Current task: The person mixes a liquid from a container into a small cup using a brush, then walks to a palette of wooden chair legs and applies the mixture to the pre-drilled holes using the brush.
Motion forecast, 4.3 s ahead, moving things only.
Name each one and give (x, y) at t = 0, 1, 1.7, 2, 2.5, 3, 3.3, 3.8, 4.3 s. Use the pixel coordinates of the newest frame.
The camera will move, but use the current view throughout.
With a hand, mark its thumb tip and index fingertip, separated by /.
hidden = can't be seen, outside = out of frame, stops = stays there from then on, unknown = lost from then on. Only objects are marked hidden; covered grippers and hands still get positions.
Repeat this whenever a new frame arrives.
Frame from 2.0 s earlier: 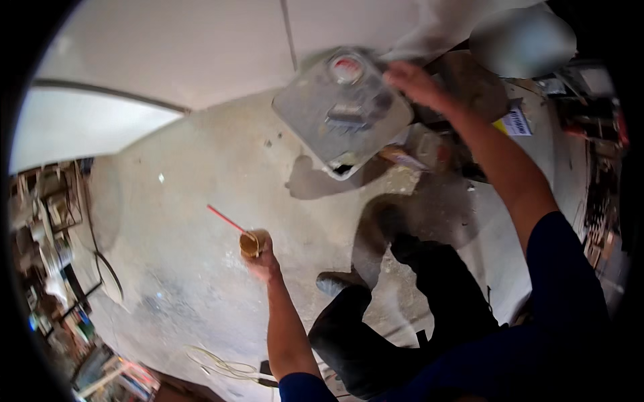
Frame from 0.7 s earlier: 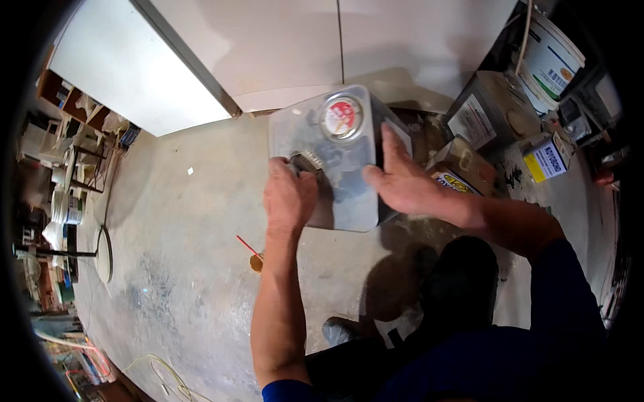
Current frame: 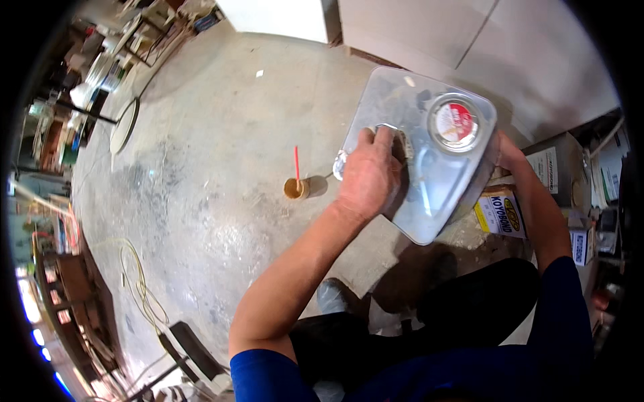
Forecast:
large silver square metal can: (423, 156) (394, 155) (385, 143) (384, 139) stops
left hand: (388, 160)/(390, 139) (321, 188)/(314, 174) (303, 192)/(296, 181) (298, 194)/(292, 181) (296, 196)/(287, 185) stops
right hand: (488, 124)/(477, 130) (480, 113)/(480, 125) (478, 81)/(478, 92) (479, 74)/(482, 86) (481, 63)/(483, 73) (478, 59)/(483, 67) (482, 55)/(486, 62) stops

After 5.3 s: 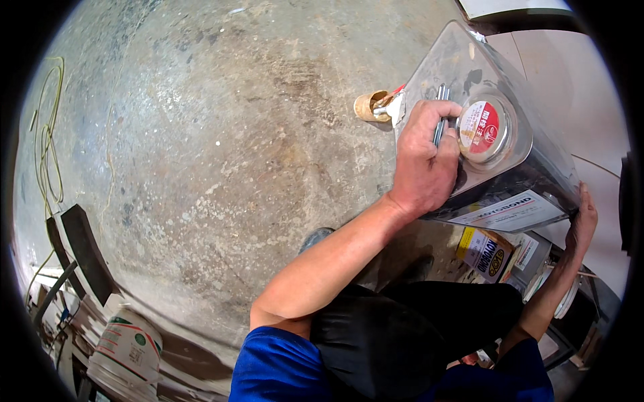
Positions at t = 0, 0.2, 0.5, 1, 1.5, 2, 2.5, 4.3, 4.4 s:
large silver square metal can: (478, 133) (478, 134) (474, 137) (473, 140) (476, 144) (474, 143) (473, 144) (523, 119) (523, 119)
small Koyobond tin with red cap: (485, 254) (485, 254) (485, 254) (485, 254) (485, 254) (485, 254) (485, 254) (460, 246) (462, 246)
left hand: (449, 135)/(456, 116) (455, 136)/(462, 119) (475, 143)/(483, 127) (500, 153)/(508, 134) (525, 167)/(534, 156) (542, 176)/(550, 175) (546, 182)/(553, 179) (319, 108)/(299, 72) (316, 116)/(296, 77)
right hand: (586, 186)/(579, 181) (578, 188)/(572, 182) (556, 189)/(548, 187) (530, 190)/(522, 189) (514, 189)/(511, 189) (500, 182)/(491, 180) (490, 185)/(484, 175) (455, 267)/(457, 264) (459, 267)/(461, 264)

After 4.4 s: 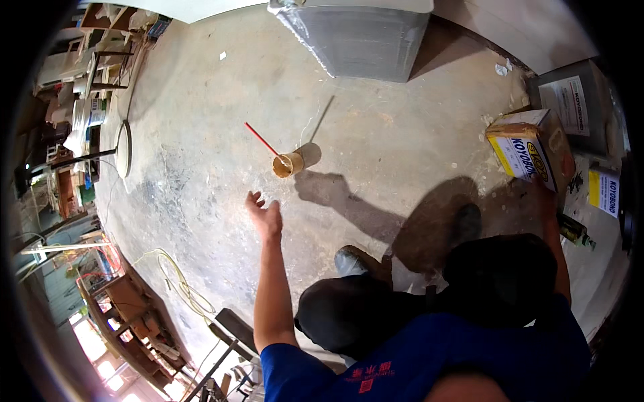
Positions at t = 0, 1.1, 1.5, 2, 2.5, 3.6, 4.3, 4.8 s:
small tan mixing cup: (288, 165) (363, 157) (359, 161) (360, 163) (359, 165) (431, 122) (574, 202) (581, 228)
red-handled brush: (267, 144) (385, 102) (359, 100) (353, 105) (349, 109) (421, 42) (599, 192) (605, 231)
small Koyobond tin with red cap: (530, 149) (463, 130) (439, 143) (433, 153) (427, 154) (534, 93) (544, 109) (544, 109)
left hand: (275, 197)/(251, 188) (380, 163)/(358, 136) (381, 159)/(354, 141) (385, 162)/(355, 144) (384, 164)/(355, 146) (450, 149)/(423, 96) (559, 212)/(569, 186) (566, 234)/(574, 212)
right hand: (535, 179)/(536, 172) (490, 181)/(518, 110) (490, 184)/(499, 106) (481, 187)/(484, 106) (476, 184)/(478, 104) (523, 114)/(552, 111) (580, 254)/(577, 253) (587, 229)/(584, 226)

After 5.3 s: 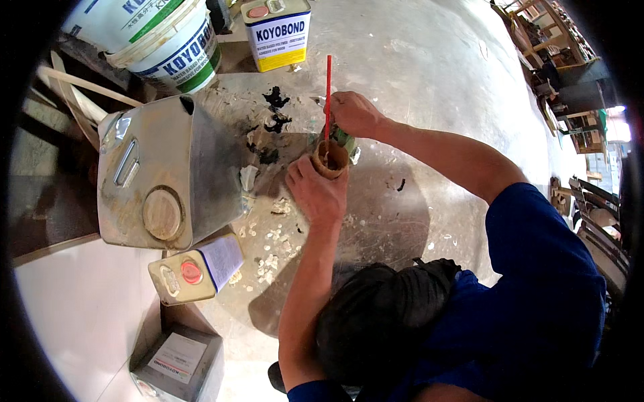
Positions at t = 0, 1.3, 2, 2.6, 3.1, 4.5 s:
small tan mixing cup: (330, 160) (332, 154) (308, 180) (283, 221) (279, 248) (242, 379)
red-handled brush: (328, 109) (326, 102) (312, 147) (298, 234) (287, 264) outside
left hand: (344, 166)/(312, 159) (348, 162)/(314, 154) (326, 184)/(295, 176) (305, 219)/(273, 215) (296, 243)/(267, 243) (256, 373)/(227, 381)
right hand: (335, 113)/(332, 114) (334, 107)/(332, 109) (307, 164)/(312, 160) (293, 246)/(287, 246) (279, 275)/(275, 271) outside

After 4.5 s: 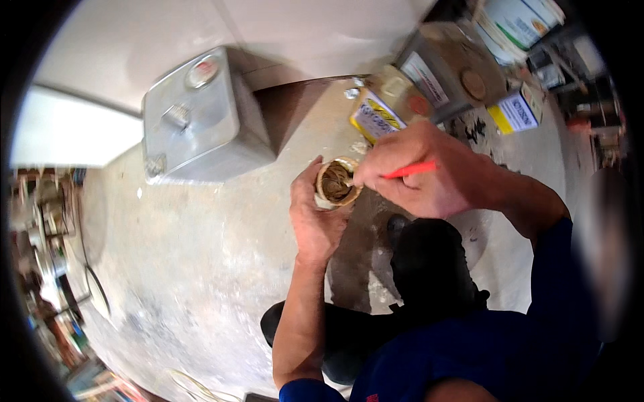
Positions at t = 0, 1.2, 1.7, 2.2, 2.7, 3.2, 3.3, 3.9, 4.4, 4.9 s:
small tan mixing cup: (337, 184) hidden hidden hidden hidden hidden hidden hidden hidden outside

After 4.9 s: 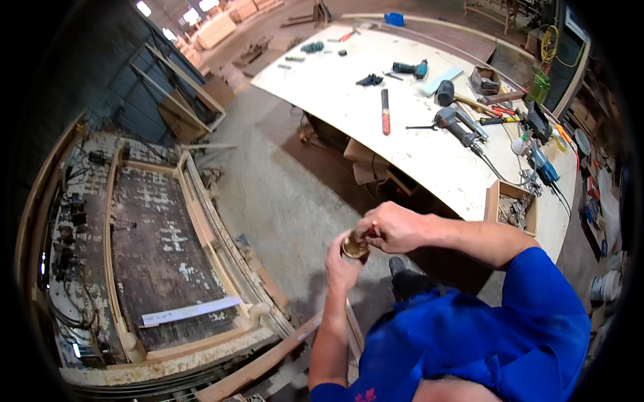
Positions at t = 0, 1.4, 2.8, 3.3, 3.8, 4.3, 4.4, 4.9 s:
small tan mixing cup: (354, 246) (259, 120) (265, 76) (271, 74) stops
red-handled brush: (369, 231) (248, 91) (258, 58) (268, 54) (273, 52) (271, 54) (273, 49) (267, 51)
left hand: (367, 254)/(346, 235) (266, 122)/(258, 111) (267, 78)/(267, 72) (272, 77)/(270, 70) (276, 74)/(274, 66) stops
right hand: (367, 237)/(363, 238) (245, 96)/(242, 96) (257, 60)/(255, 59) (265, 57)/(264, 56) (269, 57)/(267, 56) (268, 56)/(267, 56) stops

